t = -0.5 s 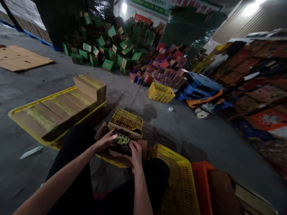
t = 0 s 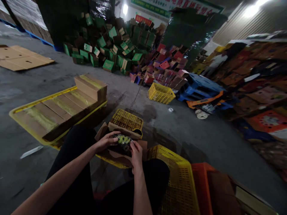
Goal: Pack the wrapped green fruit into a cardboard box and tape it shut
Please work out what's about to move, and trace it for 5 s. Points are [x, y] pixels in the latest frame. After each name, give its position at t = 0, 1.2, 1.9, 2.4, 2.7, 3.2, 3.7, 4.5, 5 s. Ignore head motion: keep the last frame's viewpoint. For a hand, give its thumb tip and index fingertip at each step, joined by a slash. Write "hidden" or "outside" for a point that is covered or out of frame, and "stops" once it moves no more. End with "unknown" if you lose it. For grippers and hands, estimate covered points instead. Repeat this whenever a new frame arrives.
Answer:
plastic-wrapped green fruit: [124, 141] [125, 139] [125, 138] [124, 139] [124, 139] [124, 140] [123, 139] [124, 140] [128, 146]
left hand: [118, 139]/[120, 132] [119, 137]/[117, 140] [118, 137]/[117, 138] [118, 137]/[116, 138] [119, 138]/[117, 140] [119, 137]/[117, 142] [118, 135]/[116, 138] [118, 137]/[119, 137] [111, 137]/[113, 135]
right hand: [132, 142]/[129, 142] [133, 141]/[131, 139] [131, 141]/[130, 139] [131, 141]/[129, 140] [131, 141]/[130, 139] [132, 141]/[130, 139] [130, 142]/[129, 141] [130, 142]/[129, 137] [135, 146]/[133, 144]

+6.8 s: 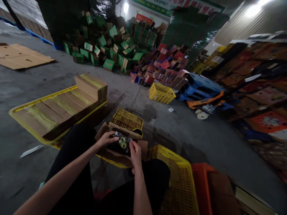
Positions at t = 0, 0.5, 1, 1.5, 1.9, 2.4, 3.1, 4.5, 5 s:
left hand: [119, 138]/[118, 137] [119, 139]/[120, 139] [119, 138]/[121, 136] [119, 141]/[121, 136] [119, 141]/[121, 136] [119, 141]/[122, 137] [117, 134]/[122, 136] [119, 149]/[124, 139] [120, 148]/[125, 141]
right hand: [130, 142]/[127, 143] [130, 142]/[127, 141] [129, 142]/[127, 141] [130, 142]/[128, 140] [130, 143]/[128, 141] [131, 143]/[129, 142] [128, 143]/[126, 140] [128, 144]/[130, 135] [128, 144]/[129, 137]

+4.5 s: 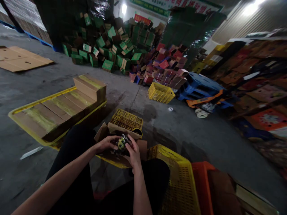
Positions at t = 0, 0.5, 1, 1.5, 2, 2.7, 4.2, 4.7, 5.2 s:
left hand: [118, 149]/[123, 138] [119, 148]/[124, 141] [120, 146]/[124, 140] [119, 142]/[122, 136] [119, 141]/[120, 138] [118, 138]/[119, 138] [119, 145]/[123, 140] stops
right hand: [127, 143]/[129, 134] [127, 143]/[128, 136] [127, 143]/[126, 140] [129, 142]/[128, 142] [128, 142]/[128, 139] [130, 142]/[128, 140] [128, 142]/[126, 142] stops

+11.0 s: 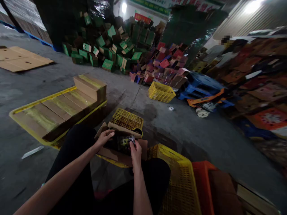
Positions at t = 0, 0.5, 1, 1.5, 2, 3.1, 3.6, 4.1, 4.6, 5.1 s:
plastic-wrapped green fruit: hidden hidden hidden [114, 133] [121, 135] [122, 140] stops
left hand: [115, 133]/[115, 131] [114, 141]/[115, 140] [112, 141]/[113, 141] [111, 132]/[112, 130] [115, 133]/[116, 130] [117, 134]/[117, 136] [116, 133]/[117, 135] [119, 140]/[122, 137] [118, 140]/[120, 135] [118, 136]/[119, 131]

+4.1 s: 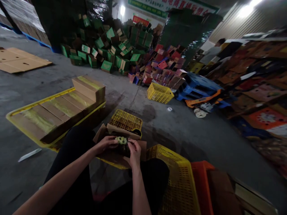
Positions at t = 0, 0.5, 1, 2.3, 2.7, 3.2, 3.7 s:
left hand: [118, 141]/[121, 138] [117, 141]/[119, 136] [117, 137]/[118, 133] [117, 139]/[117, 137] [116, 137]/[115, 136] [117, 139]/[118, 135] [118, 141]/[118, 131]

